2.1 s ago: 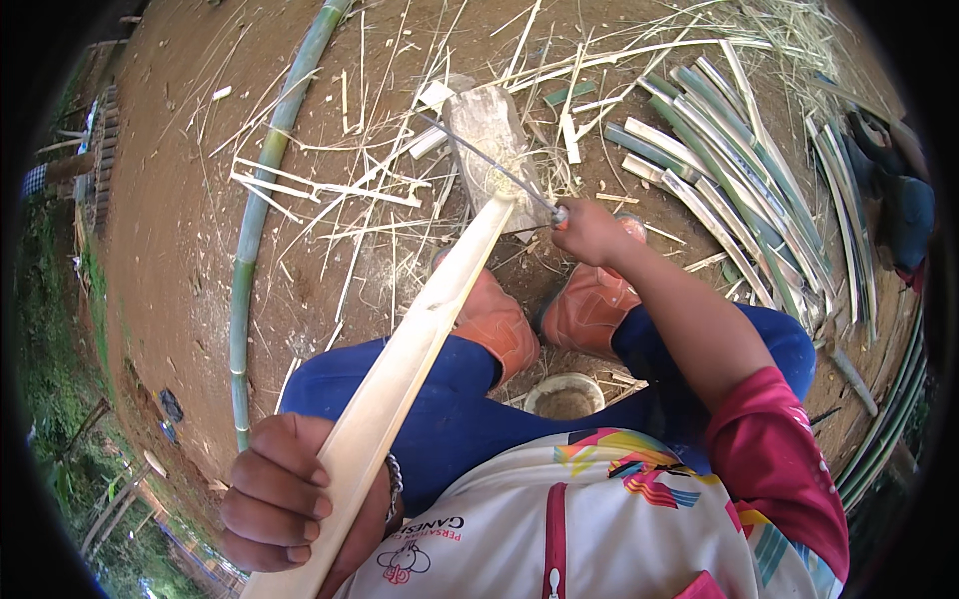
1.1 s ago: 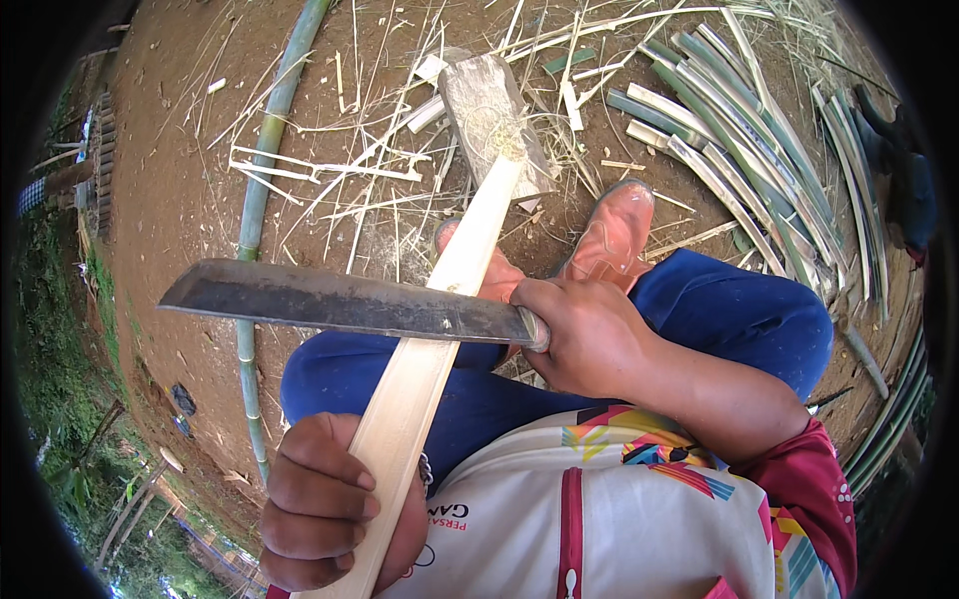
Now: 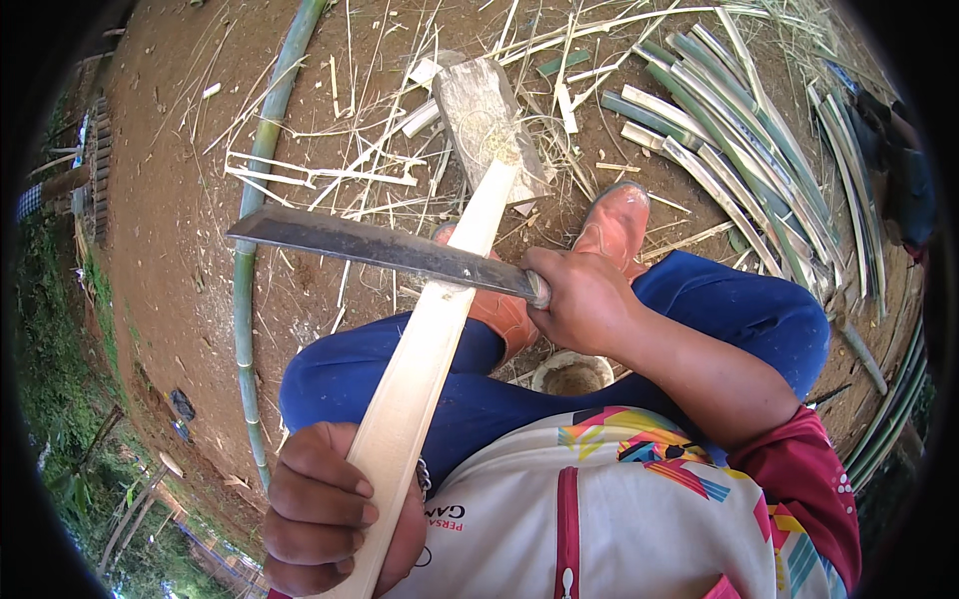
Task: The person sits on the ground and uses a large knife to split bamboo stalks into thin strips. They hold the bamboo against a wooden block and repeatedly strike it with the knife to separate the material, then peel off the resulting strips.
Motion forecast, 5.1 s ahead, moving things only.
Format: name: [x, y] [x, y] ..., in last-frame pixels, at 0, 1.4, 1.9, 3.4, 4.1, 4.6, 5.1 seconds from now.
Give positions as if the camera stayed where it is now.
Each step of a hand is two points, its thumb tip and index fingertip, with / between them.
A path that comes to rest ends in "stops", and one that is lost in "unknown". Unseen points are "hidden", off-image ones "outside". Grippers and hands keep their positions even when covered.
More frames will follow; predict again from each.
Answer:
large steel knife: [405, 253] [407, 263] [423, 230] [466, 166] [483, 156] [492, 137] [433, 215]
flat pale bamboo strip: [418, 367] [427, 349] [435, 345] [445, 338] [443, 339] [408, 367] [407, 458]
left hand: outside/[355, 566] outside/[360, 577] outside/[366, 578] outside/[379, 582] outside/[375, 577] outside/[329, 557] outside/[332, 574]
right hand: [538, 301]/[535, 277] [546, 311]/[539, 288] [546, 284]/[538, 261] [549, 221]/[543, 200] [552, 207]/[550, 187] [548, 205]/[550, 201] [554, 294]/[554, 267]

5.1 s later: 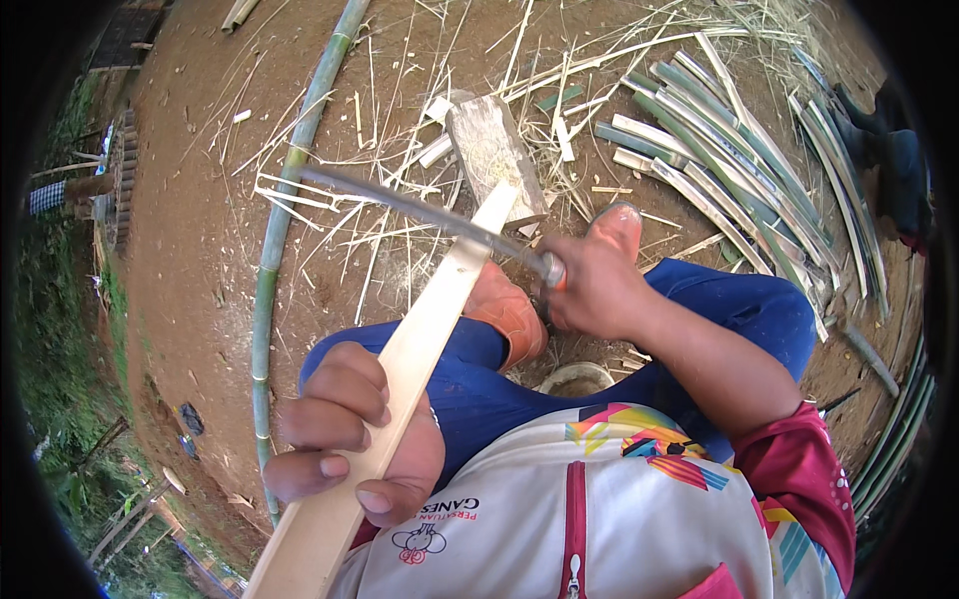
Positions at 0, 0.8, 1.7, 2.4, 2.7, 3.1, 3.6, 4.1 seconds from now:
large steel knife: [445, 220] [386, 314] [384, 328] [366, 353] [369, 363] [374, 341] [377, 341] [373, 349]
flat pale bamboo strip: [412, 352] [438, 350] [429, 380] [426, 397] [428, 402] [435, 387] stops
left hand: [388, 518]/[329, 471] [427, 504]/[386, 492] [382, 577]/[336, 568] [383, 596]/[363, 578] [348, 575]/[369, 565] [341, 565]/[375, 567] [341, 554]/[374, 562] [346, 543]/[381, 565]
right hand: [548, 287]/[547, 264] [529, 351]/[524, 328] [534, 370]/[523, 338] [528, 381]/[522, 349] [526, 379]/[521, 352] [530, 372]/[526, 346] [533, 363]/[528, 338] [538, 361]/[530, 335]

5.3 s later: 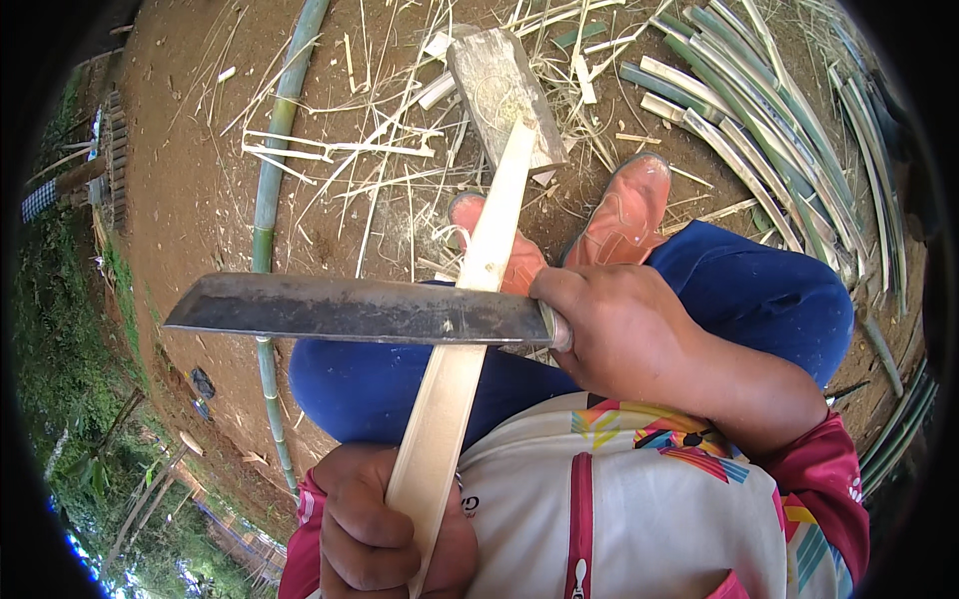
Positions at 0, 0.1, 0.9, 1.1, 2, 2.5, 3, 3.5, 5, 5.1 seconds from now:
large steel knife: [390, 311] [404, 271] [415, 245] [418, 240] [415, 230] [394, 289] [400, 267] [407, 245] [420, 205] [422, 200]
flat pale bamboo strip: [453, 374] [455, 367] [458, 353] [457, 355] [459, 350] [454, 357] [458, 351] [458, 353] [456, 343] [458, 341]
left hand: [436, 566]/[398, 556] [430, 566]/[398, 555] [435, 580]/[400, 564] [438, 570]/[404, 565] outside outside outside outside outside outside
right hand: [569, 331]/[555, 297] [569, 323]/[556, 288] [570, 297]/[562, 267] [567, 293]/[561, 266] [557, 282]/[550, 254] [561, 309]/[554, 278] [560, 301]/[549, 273] [559, 294]/[552, 266] [549, 246]/[541, 224] [556, 241]/[543, 220]

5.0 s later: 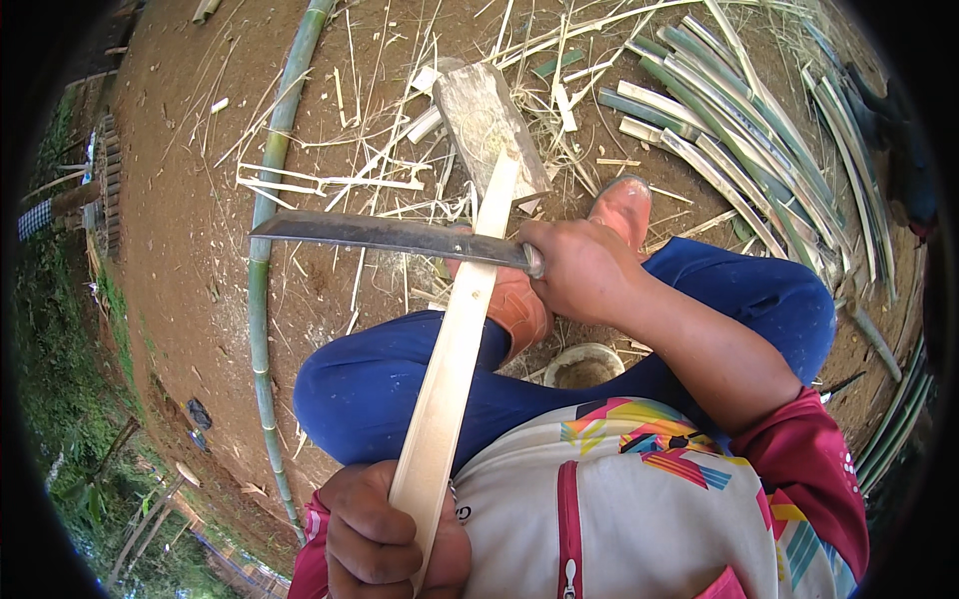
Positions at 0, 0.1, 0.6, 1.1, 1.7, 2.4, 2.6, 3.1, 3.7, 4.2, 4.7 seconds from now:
large steel knife: [412, 238] [414, 233] [453, 178] [488, 147] [466, 149] [401, 288] [392, 316] [401, 292] [398, 302] [400, 297] [420, 257]
left hand: outside outside [431, 581]/[402, 575] outside outside [432, 590]/[423, 589] outside [461, 591]/[416, 584] outside outside outside
right hand: [534, 271]/[526, 251] [541, 266]/[528, 247] [553, 219]/[544, 206] [560, 179]/[556, 169] [566, 230]/[566, 222] [555, 318]/[546, 289] [555, 323]/[543, 293] [558, 313]/[549, 286] [560, 313]/[553, 288] [560, 309]/[553, 283] [567, 287]/[552, 260]

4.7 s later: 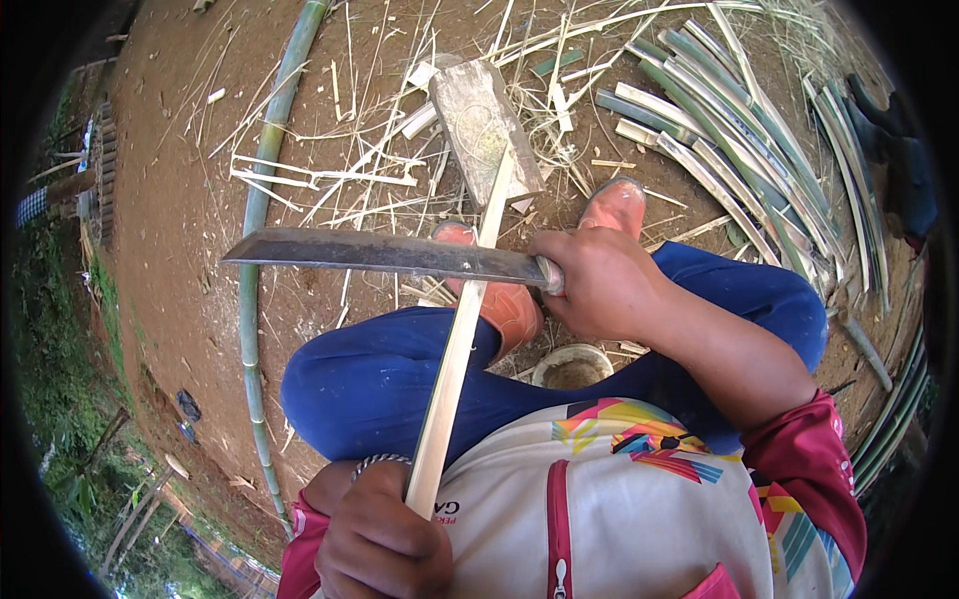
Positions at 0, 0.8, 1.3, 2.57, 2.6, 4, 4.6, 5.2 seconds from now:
large steel knife: [411, 256] [442, 192] [485, 156] [389, 365] [389, 359] [406, 321] [425, 282] [452, 225]
flat pale bamboo strip: [454, 367] [454, 353] [452, 353] [445, 403] [446, 401] [455, 395] [459, 386] [459, 375]
left hand: outside [449, 598]/[402, 598] [445, 588]/[398, 592] outside outside outside outside outside
right hand: [557, 290]/[543, 263] [554, 243]/[544, 215] [566, 204]/[560, 186] [559, 359]/[548, 333] [561, 355]/[550, 328] [577, 342]/[568, 318] [576, 317]/[570, 292] [578, 273]/[572, 251]

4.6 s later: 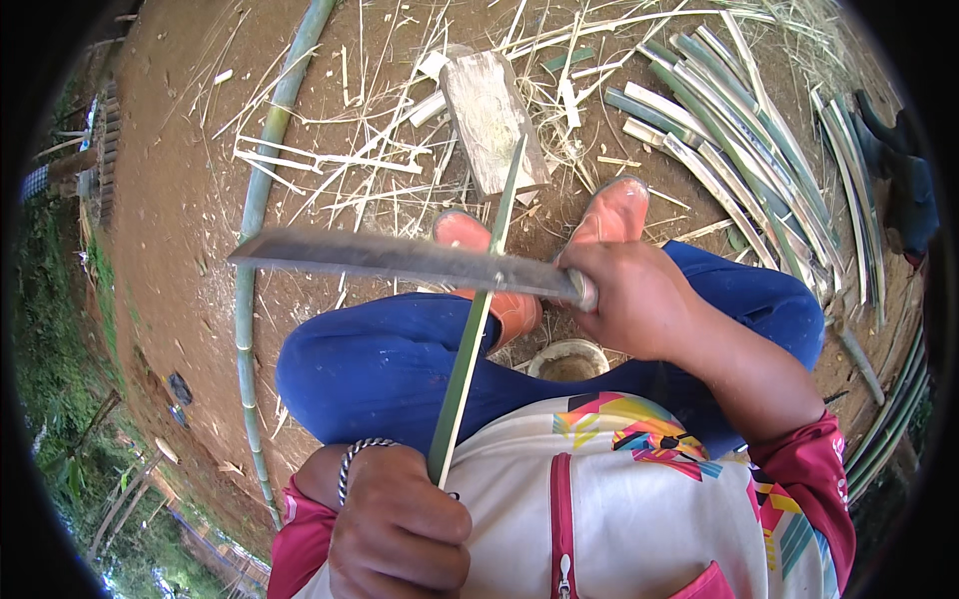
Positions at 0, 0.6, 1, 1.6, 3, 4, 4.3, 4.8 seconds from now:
large steel knife: [429, 264] [458, 209] [466, 179] [509, 138] [403, 295] [419, 273] [438, 249] [457, 203]
flat pale bamboo strip: [465, 364] [465, 352] [465, 349] [463, 339] [441, 367] [445, 358] stops
left hand: outside outside outside outside outside/[393, 570] [450, 592]/[394, 568] outside/[396, 572] [438, 594]/[395, 570]
right hand: [579, 306]/[574, 280] [582, 263]/[576, 241] [579, 241]/[573, 216] [584, 191]/[578, 178] [555, 331]/[545, 307] [568, 297]/[557, 278] [572, 289]/[559, 268] [576, 244]/[567, 225]

